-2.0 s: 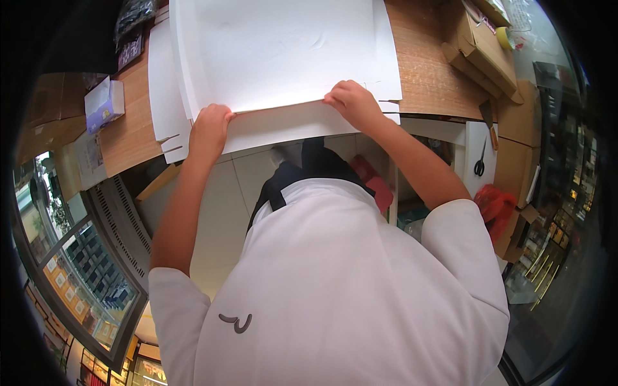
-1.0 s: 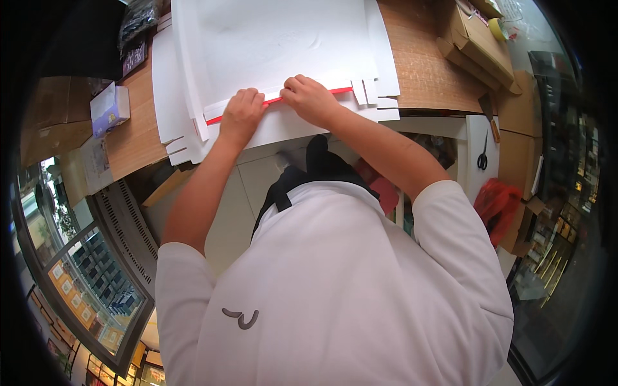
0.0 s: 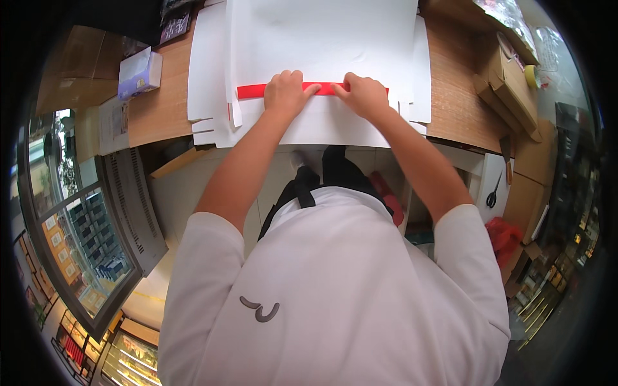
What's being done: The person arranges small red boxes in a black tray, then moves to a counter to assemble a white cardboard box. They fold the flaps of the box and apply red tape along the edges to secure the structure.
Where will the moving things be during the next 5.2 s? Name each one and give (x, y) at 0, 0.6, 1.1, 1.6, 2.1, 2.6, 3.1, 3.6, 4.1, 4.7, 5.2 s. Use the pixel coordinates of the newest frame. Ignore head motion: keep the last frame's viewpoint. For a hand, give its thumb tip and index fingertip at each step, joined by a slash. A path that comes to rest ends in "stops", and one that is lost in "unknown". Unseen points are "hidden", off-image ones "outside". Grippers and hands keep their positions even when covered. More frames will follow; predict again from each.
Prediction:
white cardboard box blank with red edges: (321, 41) (323, 47) (333, 36) (343, 34) (344, 76) (365, 48) (329, 64) (331, 70) (333, 68) stops
left hand: (317, 86)/(294, 88) (277, 81)/(265, 96) (298, 104)/(295, 88) (296, 113)/(304, 96) (280, 153)/(285, 143) (244, 85)/(246, 83) (295, 155)/(298, 133) (267, 133)/(273, 123) (269, 125)/(271, 120) (303, 133)/(303, 104) (270, 128)/(270, 106)
right hand: (338, 87)/(353, 91) (353, 88)/(371, 98) (392, 121)/(393, 120) (432, 66)/(423, 62) (443, 54)/(435, 44) (414, 130)/(417, 115) (333, 135)/(327, 129) (363, 141)/(364, 126) (370, 138)/(370, 130) (357, 114)/(365, 98) (377, 137)/(381, 118)

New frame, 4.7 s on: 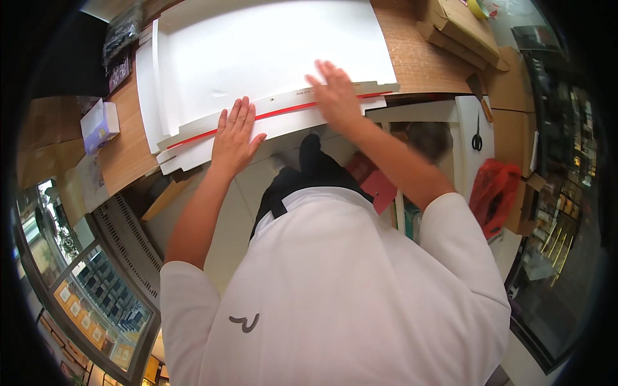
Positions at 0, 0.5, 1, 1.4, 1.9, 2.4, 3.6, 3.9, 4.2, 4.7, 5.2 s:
left hand: (261, 132)/(252, 105) (228, 138)/(222, 117) (247, 121)/(250, 109) (257, 117)/(254, 109) (239, 116)/(233, 111) (241, 100)/(221, 100) (195, 111)/(180, 110) (235, 96)/(230, 94) (275, 90)/(264, 94) (227, 95)/(221, 105) (209, 102)/(202, 114)
right hand: (308, 98)/(309, 79) (335, 113)/(334, 94) (327, 106)/(329, 96) (313, 104)/(313, 98) (348, 96)/(343, 92) (341, 81)/(353, 73) (343, 82)/(357, 82) (343, 82)/(358, 82) (341, 83)/(354, 82) (327, 79)/(346, 88) (339, 79)/(350, 89)

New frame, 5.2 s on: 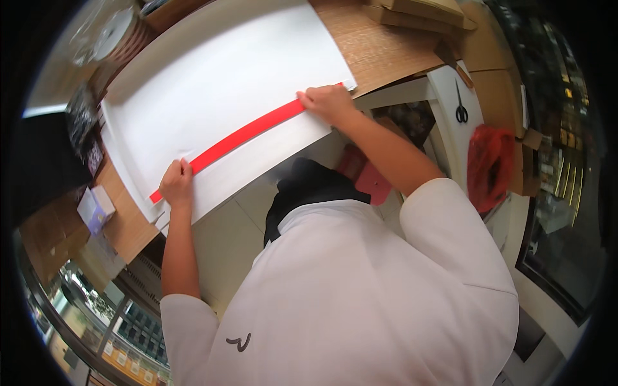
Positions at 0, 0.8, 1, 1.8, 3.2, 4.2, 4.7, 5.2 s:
white cardboard box blank with red edges: (220, 85) (234, 78) (254, 83) (220, 109) (204, 67) (213, 82) stops
left hand: (184, 160)/(181, 172) (254, 148)/(252, 129) (255, 176)/(256, 164) (248, 213)/(239, 198) (219, 175)/(217, 158) (215, 158)/(210, 148) (215, 156)/(217, 143) (216, 153)/(218, 150)
right hand: (299, 98)/(313, 104) (319, 24)/(317, 27) (331, 27)/(323, 26) (279, 173)/(271, 174) (270, 117)/(262, 87) (278, 103)/(282, 93) (270, 129)/(268, 120) (262, 127)/(262, 124)

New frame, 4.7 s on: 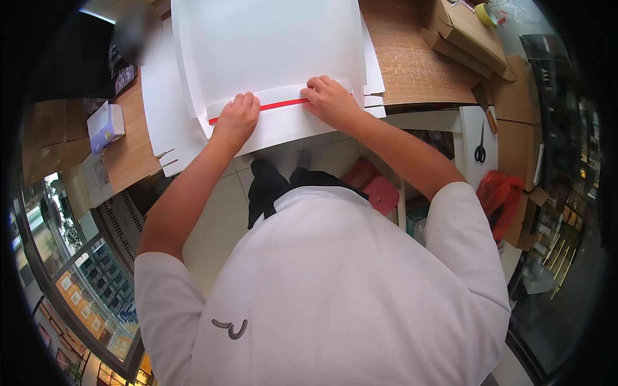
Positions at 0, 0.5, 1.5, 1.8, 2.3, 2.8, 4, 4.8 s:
left hand: (244, 113)/(251, 101) (246, 111)/(249, 108) (261, 115)/(255, 113) (254, 110)/(237, 110) (257, 107)/(245, 114) (254, 114)/(246, 112) (255, 135)/(266, 129) (256, 140)/(265, 134)
right hand: (305, 105)/(307, 96) (299, 100)/(300, 98) (324, 104)/(322, 100) (322, 93)/(333, 85) (306, 98)/(323, 97) (331, 104)/(338, 101) (354, 120)/(356, 102) (378, 132)/(360, 115)

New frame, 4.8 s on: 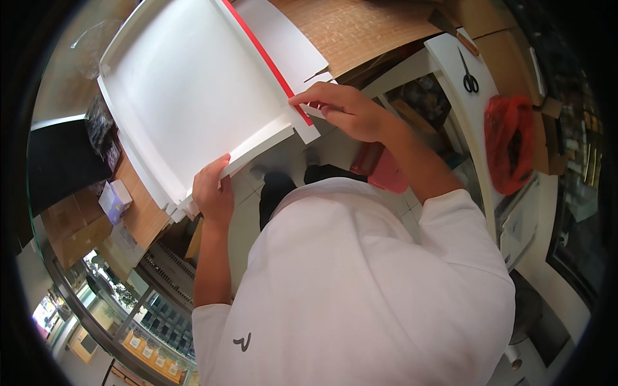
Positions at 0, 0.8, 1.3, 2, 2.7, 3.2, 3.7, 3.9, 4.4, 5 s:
white cardboard box blank with red edges: (191, 92) (185, 95) (190, 106) (195, 103) (196, 104) (197, 100) (196, 90) (201, 98) (213, 100) (202, 106)
left hand: (225, 168)/(226, 161) (223, 173)/(226, 168) (219, 174)/(222, 170) (219, 176)/(220, 172) (225, 173)/(229, 169) (232, 165)/(236, 156) (241, 154)/(243, 145) (241, 149)/(242, 141) (201, 215)/(193, 207) (181, 207)/(165, 190)
right hand: (323, 111)/(293, 105) (297, 118)/(278, 114) (295, 109)/(284, 105) (298, 118)/(288, 109) (301, 127)/(298, 120) (308, 120)/(307, 115) (305, 110)/(306, 110) (307, 108)/(299, 108) (313, 101)/(309, 101) (330, 94)/(317, 94)

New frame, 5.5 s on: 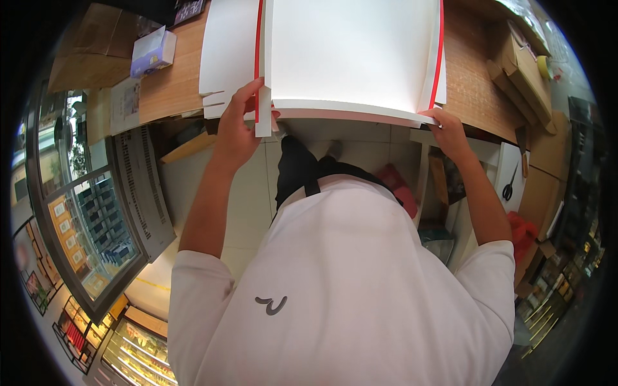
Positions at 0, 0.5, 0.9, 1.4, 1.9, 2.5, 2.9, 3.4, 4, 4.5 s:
white cardboard box blank with red edges: (351, 46) (343, 47) (349, 46) (348, 49) (347, 49) (344, 45) (344, 44) (347, 42) (348, 47) (362, 56)
left hand: (267, 112)/(260, 81) (255, 110)/(249, 94) (254, 106)/(259, 96) (261, 101)/(262, 96) (261, 116)/(269, 113) (274, 102)/(275, 100) (280, 100)/(277, 95) (280, 116)/(274, 109) (285, 118)/(282, 118) (303, 123)/(312, 112)
right hand: (428, 121)/(423, 115) (425, 120)/(419, 114) (428, 123)/(420, 114) (426, 122)/(418, 114) (423, 121)/(418, 118) (417, 113)/(408, 105) (413, 106)/(412, 102) (414, 119)/(413, 118) (410, 121)/(410, 119) (345, 124)/(344, 122)

